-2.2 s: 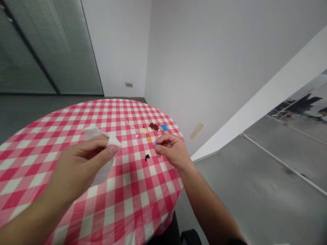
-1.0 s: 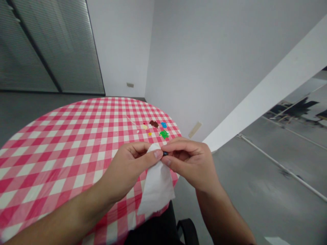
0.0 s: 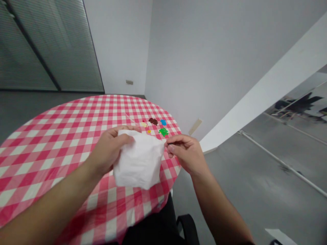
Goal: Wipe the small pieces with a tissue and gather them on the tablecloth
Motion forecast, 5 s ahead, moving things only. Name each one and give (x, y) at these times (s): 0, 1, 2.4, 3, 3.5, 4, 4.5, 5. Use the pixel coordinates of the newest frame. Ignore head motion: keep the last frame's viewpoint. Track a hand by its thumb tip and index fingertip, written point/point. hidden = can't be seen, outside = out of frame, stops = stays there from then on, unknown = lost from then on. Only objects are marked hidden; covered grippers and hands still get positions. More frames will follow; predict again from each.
white tissue: hidden hidden (133, 187) (137, 185) (135, 179) (135, 183) (135, 184) (134, 187)
small blue-black ear tip: (168, 151) (175, 148) hidden hidden (165, 152) (166, 158) (166, 159) (165, 161)
black earbud: hidden hidden (158, 157) (159, 156) (159, 154) (162, 159) (162, 160) (162, 162)
right hand: (166, 146)/(167, 142) (177, 148)/(173, 146) (160, 157)/(161, 152) (160, 161)/(159, 157) (164, 155)/(164, 147) (168, 156)/(166, 156) (167, 158)/(167, 158) (165, 162)/(168, 161)

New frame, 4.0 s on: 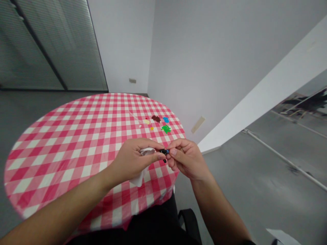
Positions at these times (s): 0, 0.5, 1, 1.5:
right hand: (170, 149)/(168, 150) (169, 151)/(169, 151) (167, 154)/(169, 154) (167, 157)/(167, 149)

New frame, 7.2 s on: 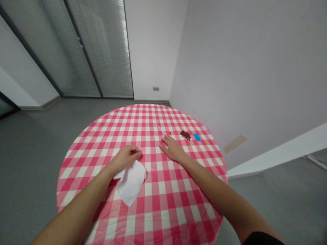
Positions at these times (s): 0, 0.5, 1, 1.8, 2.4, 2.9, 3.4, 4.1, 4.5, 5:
white tissue: (131, 182) (132, 182) (132, 182) (132, 183) (132, 181) (131, 181) (130, 185) (126, 189) stops
bunch of small colorful pieces: (185, 137) (170, 148) (166, 152) (163, 149) (149, 147) (151, 146) (150, 146) (121, 148) (127, 147) (116, 147)
left hand: (140, 154)/(141, 156) (140, 153)/(141, 156) (141, 152)/(141, 156) (142, 151)/(143, 151) (139, 149)/(141, 149) (132, 153)/(139, 152) (132, 157)/(137, 160) (107, 135)/(111, 129) (124, 135)/(127, 131) (99, 127)/(104, 127)
right hand: (160, 147)/(160, 140) (190, 132)/(193, 128) (169, 135)/(167, 132) (175, 162)/(175, 140) (143, 143)/(143, 130) (154, 134)/(153, 128) (150, 162)/(152, 137) (112, 143)/(111, 143) (125, 157)/(125, 138) (108, 145)/(112, 141)

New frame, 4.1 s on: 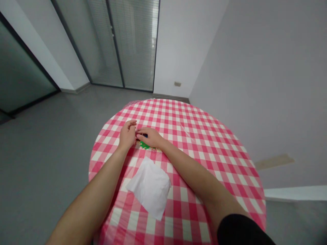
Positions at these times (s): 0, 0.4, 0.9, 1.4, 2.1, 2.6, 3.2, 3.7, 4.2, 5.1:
bunch of small colorful pieces: (144, 142) (149, 143) (139, 140) (141, 140) (146, 141) (138, 141) (138, 139) (139, 139) (135, 146) (133, 141)
left hand: (133, 127)/(136, 122) (149, 130)/(151, 126) (127, 118)/(130, 118) (135, 122)/(140, 121) (140, 150)/(143, 140) (131, 131)/(130, 127) (134, 140)/(130, 135) (140, 150)/(138, 145) (136, 129)/(135, 125) (122, 120)/(130, 118)
right hand: (137, 136)/(135, 135) (147, 152)/(148, 133) (133, 137)/(135, 133) (145, 138)/(148, 129) (151, 148)/(150, 136) (135, 133)/(139, 124) (145, 145)/(147, 131) (138, 132)/(142, 123) (136, 153)/(134, 143) (129, 150)/(129, 138)

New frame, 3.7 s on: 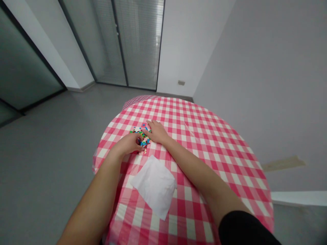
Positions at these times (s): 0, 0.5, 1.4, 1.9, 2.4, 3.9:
bunch of small colorful pieces: (143, 138) (139, 145) (137, 140) (140, 137) (139, 139) (136, 139)
left hand: (144, 148)/(142, 144) (140, 128)/(139, 124) (127, 118)/(134, 117) (130, 119)/(136, 118) (126, 117)/(134, 116) (117, 117)/(123, 113)
right hand: (142, 131)/(146, 122) (140, 151)/(138, 142) (133, 148)/(133, 137) (144, 162)/(143, 139) (140, 159)/(143, 134) (132, 133)/(136, 125)

